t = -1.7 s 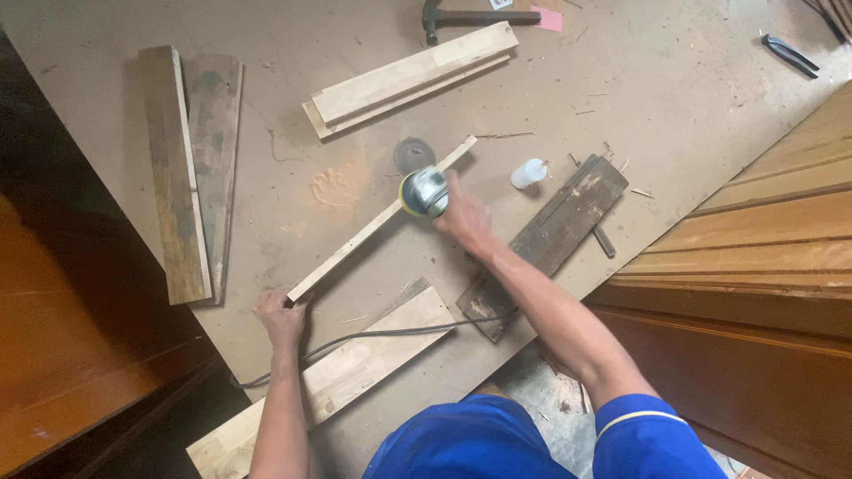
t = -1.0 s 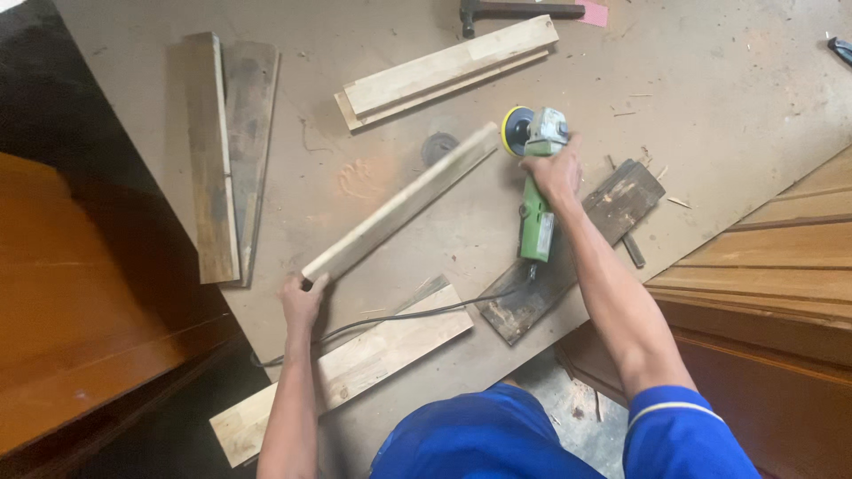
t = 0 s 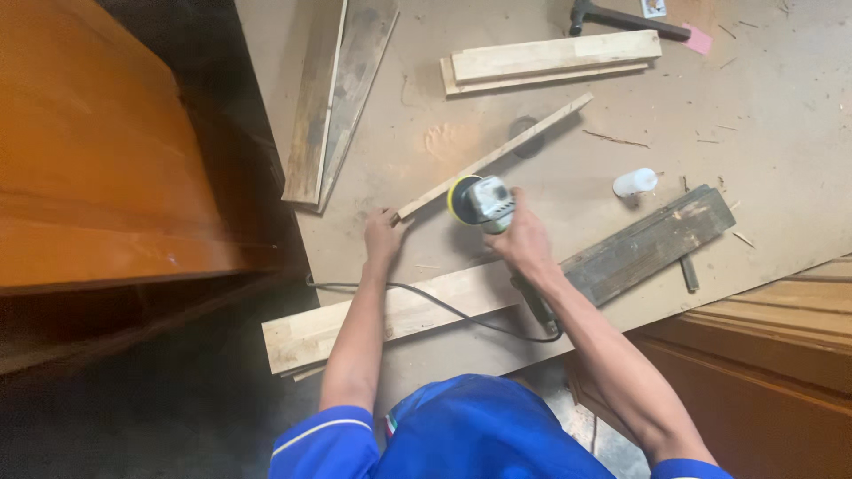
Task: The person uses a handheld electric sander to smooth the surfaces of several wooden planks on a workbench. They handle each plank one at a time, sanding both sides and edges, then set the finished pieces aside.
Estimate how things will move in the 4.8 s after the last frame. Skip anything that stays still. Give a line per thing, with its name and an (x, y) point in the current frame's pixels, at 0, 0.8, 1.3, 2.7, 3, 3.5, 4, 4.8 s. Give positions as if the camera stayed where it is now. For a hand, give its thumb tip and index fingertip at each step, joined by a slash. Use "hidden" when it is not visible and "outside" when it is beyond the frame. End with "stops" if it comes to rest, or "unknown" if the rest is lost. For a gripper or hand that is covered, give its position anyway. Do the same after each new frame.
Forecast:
green electric sander with yellow disc: (506, 237) (452, 238) (458, 232) (613, 145) (587, 156) (521, 195) (583, 159) (562, 245)
wooden plank with pale face and dark glossy back: (495, 157) (496, 160) (497, 160) (484, 171) (490, 166) (490, 165) (490, 163) (450, 178)
left hand: (409, 221)/(404, 212) (405, 218)/(405, 218) (407, 224)/(405, 219) (403, 221)/(399, 218) (404, 219)/(401, 216) (402, 220)/(403, 214) (403, 217)/(404, 217) (373, 208)/(359, 216)
right hand: (486, 239)/(510, 192) (453, 244)/(450, 202) (450, 245)/(459, 195) (594, 135)/(641, 102) (573, 151)/(605, 113) (513, 202)/(528, 157) (573, 152)/(603, 115) (565, 214)/(573, 210)

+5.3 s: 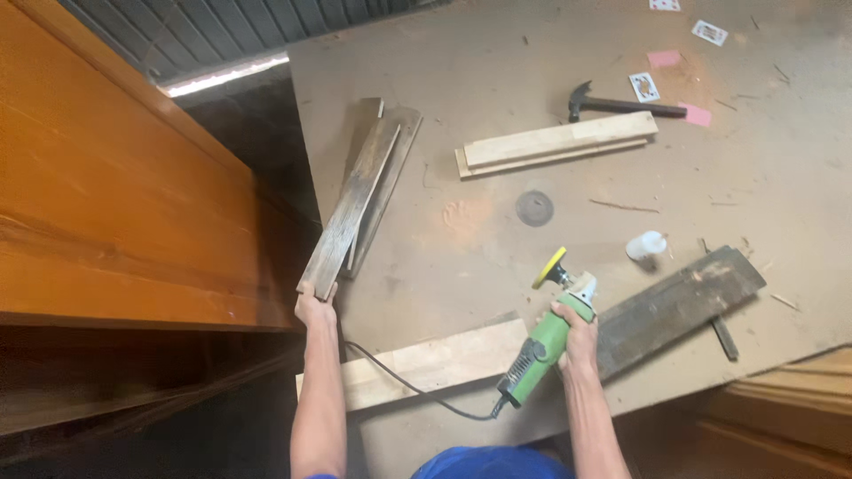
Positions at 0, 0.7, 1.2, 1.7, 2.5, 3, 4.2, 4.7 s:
green electric sander with yellow disc: (549, 335) (548, 288) (563, 295) (546, 330) (466, 295) (462, 290) (554, 255) (621, 236)
wooden plank with pale face and dark glossy back: (351, 206) (360, 183) stops
wooden plank with pale face and dark glossy back: (560, 138) (560, 138) (546, 158) (506, 242) (516, 239) (518, 238) (514, 241) (509, 241)
left hand: (306, 277)/(304, 279) (442, 178)/(429, 155) (463, 209)/(455, 179) (416, 291)/(424, 276) (435, 284)/(435, 272) (437, 283)/(438, 277) (436, 284)/(431, 279) (430, 278)/(427, 281)
right hand: (550, 305)/(565, 299) (551, 260)/(563, 263) (564, 271)/(574, 269) (532, 296)/(561, 291) (456, 299)/(465, 264) (455, 294)/(461, 261) (548, 255)/(566, 227) (609, 226)/(648, 198)

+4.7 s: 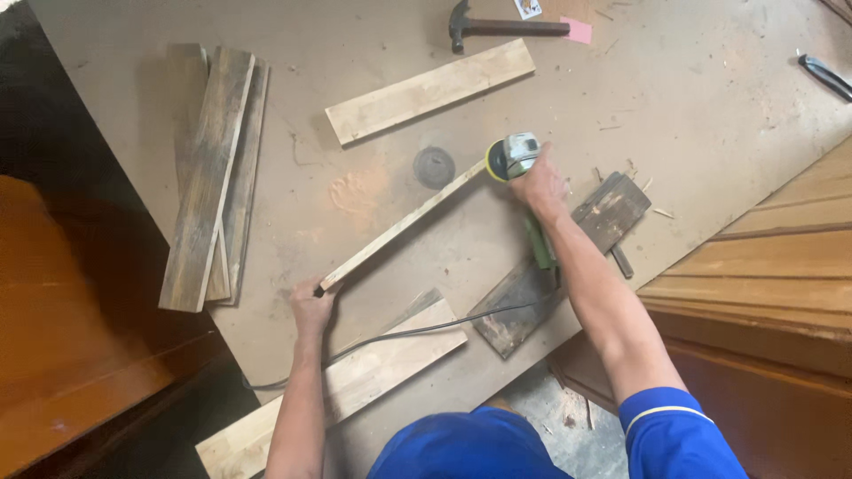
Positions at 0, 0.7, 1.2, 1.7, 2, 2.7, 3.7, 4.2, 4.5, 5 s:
green electric sander with yellow disc: (528, 190) (507, 216) (480, 208) (538, 184) (522, 194) (490, 270) (454, 281) (366, 288) (365, 285) (357, 290)
wooden plank with pale face and dark glossy back: (415, 217) (416, 216) (412, 215) (417, 215) (413, 220) (390, 223) (407, 190) stops
left hand: (336, 278)/(333, 283) (341, 281)/(334, 281) (329, 281)/(329, 282) (337, 283)/(328, 273) (335, 282)/(329, 278) (319, 290)/(277, 271) (330, 263)/(327, 256) (327, 265)/(325, 264) (324, 268)/(322, 265) (318, 266)/(324, 267)
right hand: (515, 182)/(549, 144) (482, 209)/(515, 170) (470, 218)/(490, 176) (521, 168)/(563, 133) (502, 185)/(536, 150) (468, 255)/(505, 223) (424, 274)/(452, 225) (362, 298)/(356, 254) (364, 298)/(358, 252) (352, 303)/(352, 253)

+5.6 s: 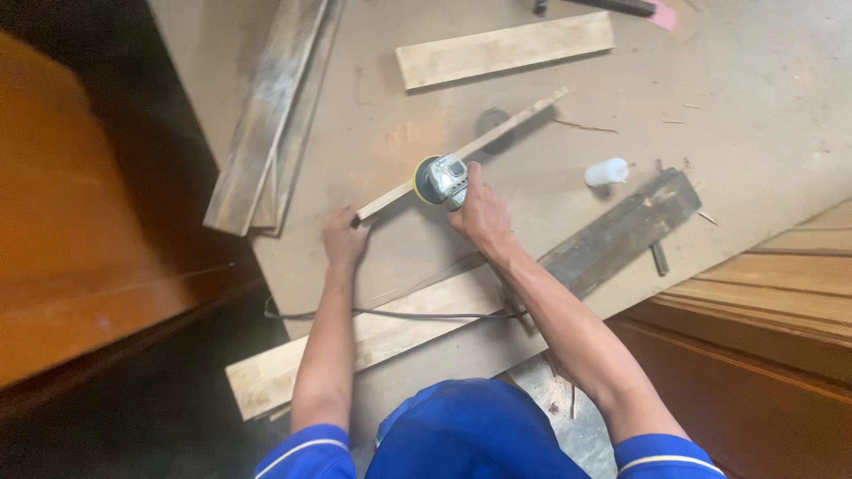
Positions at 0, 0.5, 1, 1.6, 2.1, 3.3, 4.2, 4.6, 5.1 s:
green electric sander with yellow disc: (463, 209) (526, 172) (598, 142) (560, 161) (482, 193) (549, 162) (587, 148) (564, 202) (523, 286)
wooden plank with pale face and dark glossy back: (461, 154) (459, 157) (456, 160) (457, 158) (454, 158) (454, 159) (451, 161) (449, 155) (269, 130)
left hand: (368, 219)/(363, 212) (365, 214)/(364, 214) (362, 217)/(360, 211) (364, 215)/(363, 215) (361, 220)/(360, 215) (359, 223)/(361, 216) (352, 223)/(351, 221) (373, 206)/(355, 208) (218, 263)/(224, 262)
right hand: (457, 213)/(468, 174) (513, 175)/(539, 131) (582, 130)/(633, 89) (537, 155)/(576, 111) (473, 202)/(490, 155) (527, 164)/(562, 113) (567, 131)/(622, 97) (560, 168)/(577, 156) (529, 254)/(537, 246)

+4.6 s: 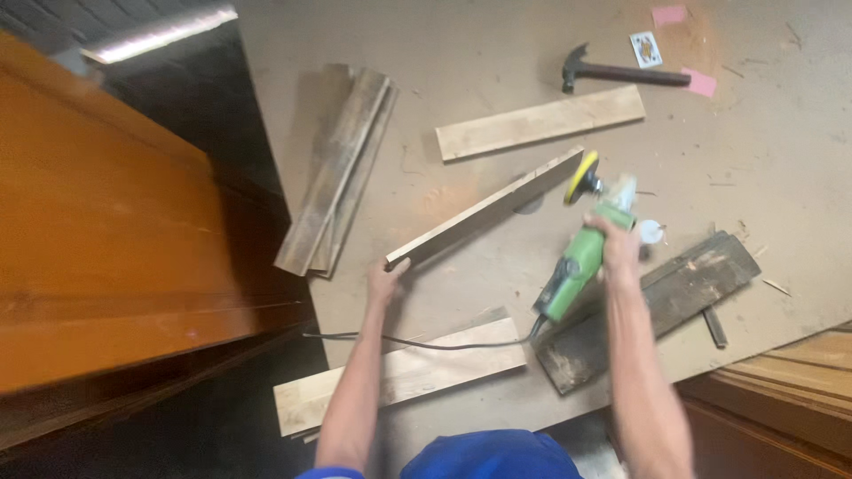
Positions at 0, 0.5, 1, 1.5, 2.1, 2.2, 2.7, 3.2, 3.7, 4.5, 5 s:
green electric sander with yellow disc: (583, 253) (543, 334) (539, 330) (536, 295) (529, 299) (528, 299) (524, 303) (527, 303) (546, 292) (550, 330) (546, 333)
wooden plank with pale face and dark glossy back: (333, 172) (333, 172) (333, 172) (344, 156) (350, 146) (349, 147) (326, 147) (360, 154) (347, 170) (347, 170) (356, 158)
wooden plank with pale face and dark glossy back: (486, 209) (330, 193) (304, 177) (316, 155) (340, 142) (335, 139) (317, 141) (354, 148) (341, 167) (341, 167) (344, 153)
pale wooden plank with grey edge: (541, 122) (541, 122) (541, 122) (541, 122) (541, 122) (541, 122) (541, 122) (541, 122) (538, 120) (516, 222) (498, 212)
brown weathered plank with pale edge: (326, 140) (326, 149) (325, 158) (325, 167) (355, 153) (353, 155) (334, 154) (366, 158) (354, 174) (354, 174) (365, 162)
left hand: (412, 252)/(399, 254) (280, 292)/(286, 292) (292, 260)/(285, 287) (316, 249)/(281, 233) (341, 228)/(297, 215) (333, 224)/(297, 218) (329, 233)/(296, 213) (339, 240)/(307, 206) (455, 154)/(433, 123) (429, 286)/(420, 262) (346, 254)/(313, 216)
right hand: (576, 221)/(596, 210) (546, 301)/(558, 294) (544, 300)/(556, 294) (544, 265)/(548, 267) (535, 267)/(540, 266) (533, 269)/(536, 269) (528, 273)/(533, 271) (526, 272)/(535, 271) (551, 264)/(553, 263) (553, 298)/(558, 294) (553, 301)/(558, 294)

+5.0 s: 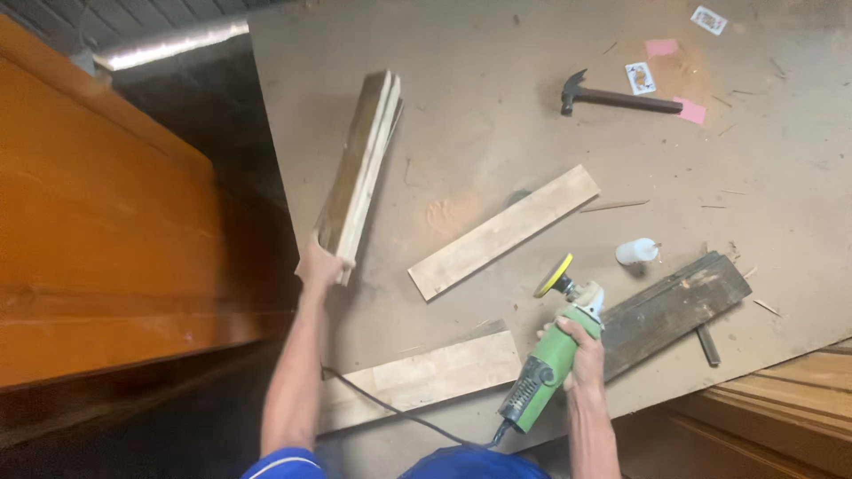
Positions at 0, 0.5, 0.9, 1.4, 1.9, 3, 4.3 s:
green electric sander with yellow disc: (550, 354) (546, 334) (545, 334) (560, 357) (553, 353) (545, 345) (485, 310)
wooden plank with pale face and dark glossy back: (365, 173) (436, 178) (413, 160) stops
wooden plank with pale face and dark glossy back: (354, 168) (429, 173) (397, 149) (392, 157) stops
brown weathered plank with pale edge: (374, 177) (443, 181) (420, 166) stops
wooden plank with one grey and one pale face: (359, 189) (359, 189) (359, 189) (344, 186) (344, 194) (327, 181) (327, 175)
left hand: (351, 267)/(319, 228) (391, 259)/(373, 228) (381, 242)/(349, 198) (341, 264)/(310, 230) (333, 279)/(309, 256) (303, 270)/(284, 256) (429, 274)/(426, 271)
right hand: (558, 322)/(562, 315) (550, 301)/(553, 297) (549, 302)/(551, 300) (565, 323)/(568, 315) (559, 321)/(559, 319) (552, 313)/(551, 310) (467, 310)/(489, 272)

